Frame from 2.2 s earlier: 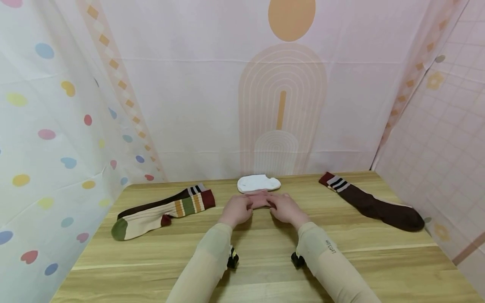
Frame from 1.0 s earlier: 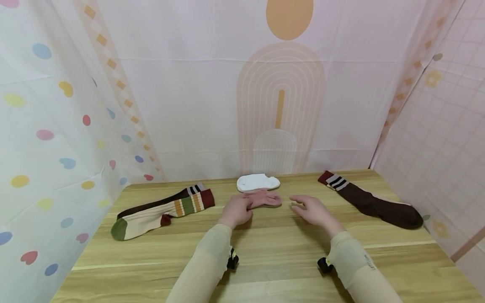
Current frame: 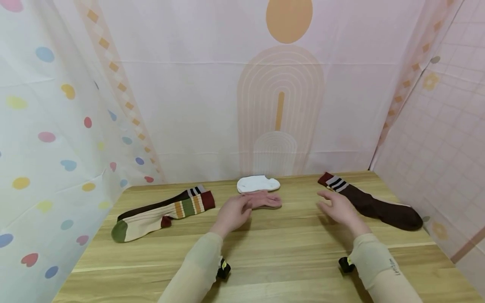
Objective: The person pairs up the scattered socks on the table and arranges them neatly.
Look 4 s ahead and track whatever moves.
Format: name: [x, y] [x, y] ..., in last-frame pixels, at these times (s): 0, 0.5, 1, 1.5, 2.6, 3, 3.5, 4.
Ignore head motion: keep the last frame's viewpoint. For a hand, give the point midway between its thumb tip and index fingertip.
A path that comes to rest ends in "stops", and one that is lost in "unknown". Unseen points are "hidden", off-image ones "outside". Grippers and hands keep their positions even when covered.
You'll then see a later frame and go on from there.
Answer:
dark brown sock with gray striped cuff: [372, 205] [372, 205] [364, 204] [366, 205] [364, 202] [351, 200] [323, 203] [307, 208]
left hand: [241, 203] [238, 207] [241, 212] [246, 214] [254, 218] stops
right hand: [306, 196] [335, 196] [350, 207] [355, 209] [358, 197] [340, 191] [321, 189] [307, 196]

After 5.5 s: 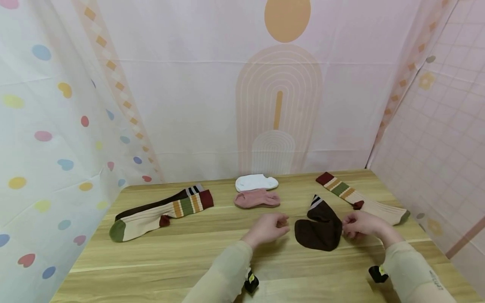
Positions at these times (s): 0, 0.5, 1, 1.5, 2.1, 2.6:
right hand: [332, 228] [326, 201] [312, 192] [305, 196] [303, 201] [310, 196]

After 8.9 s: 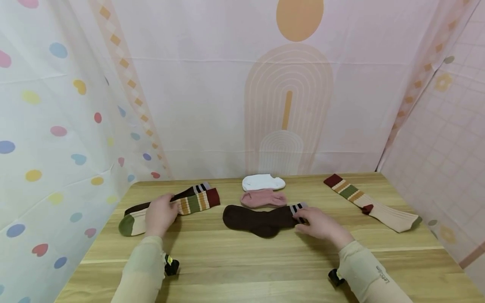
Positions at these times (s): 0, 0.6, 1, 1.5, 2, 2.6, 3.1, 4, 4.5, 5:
dark brown sock with gray striped cuff: [174, 197] [174, 197] [169, 204] [158, 212] [176, 199] [174, 199] [173, 194] [178, 211] stops
beige striped sock with green toe: [175, 208] [175, 209] [171, 215] [164, 220] [165, 206] [164, 204] [187, 212] [190, 229] stops
left hand: [166, 198] [163, 204] [159, 213] [151, 216] [155, 197] [150, 191] [169, 204] [167, 203] [154, 206] [141, 216]
right hand: [282, 220] [272, 218] [266, 221] [263, 223] unknown

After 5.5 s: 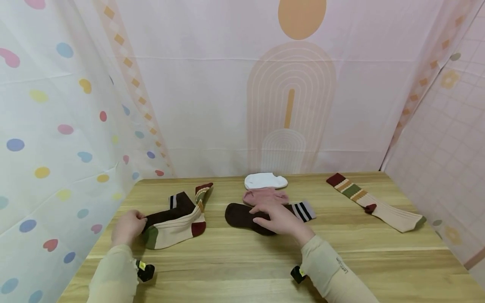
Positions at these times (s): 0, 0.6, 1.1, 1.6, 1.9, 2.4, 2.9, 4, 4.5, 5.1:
dark brown sock with gray striped cuff: [177, 206] [171, 202] [171, 195] [172, 196] [173, 221] [175, 245] stops
right hand: [242, 215] [243, 215] [241, 212] [237, 211] [235, 212] [226, 215] [217, 221] [187, 228] [183, 230] [182, 231]

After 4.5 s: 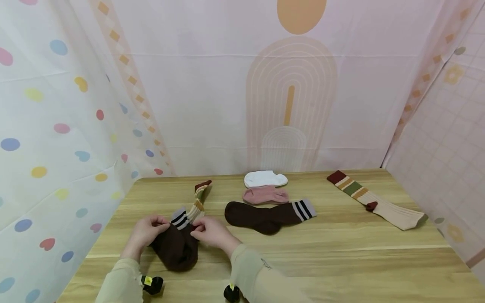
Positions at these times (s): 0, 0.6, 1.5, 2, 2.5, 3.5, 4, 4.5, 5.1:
dark brown sock with gray striped cuff: [177, 248] [177, 246] [189, 239] [211, 222] [238, 218] [257, 247] stops
left hand: [159, 224] [156, 221] [161, 215] [172, 204] [196, 200] [215, 216] [214, 218] stops
right hand: [182, 229] [180, 229] [199, 224] [228, 205] [260, 204] [284, 236] [295, 218] [295, 225] [293, 230]

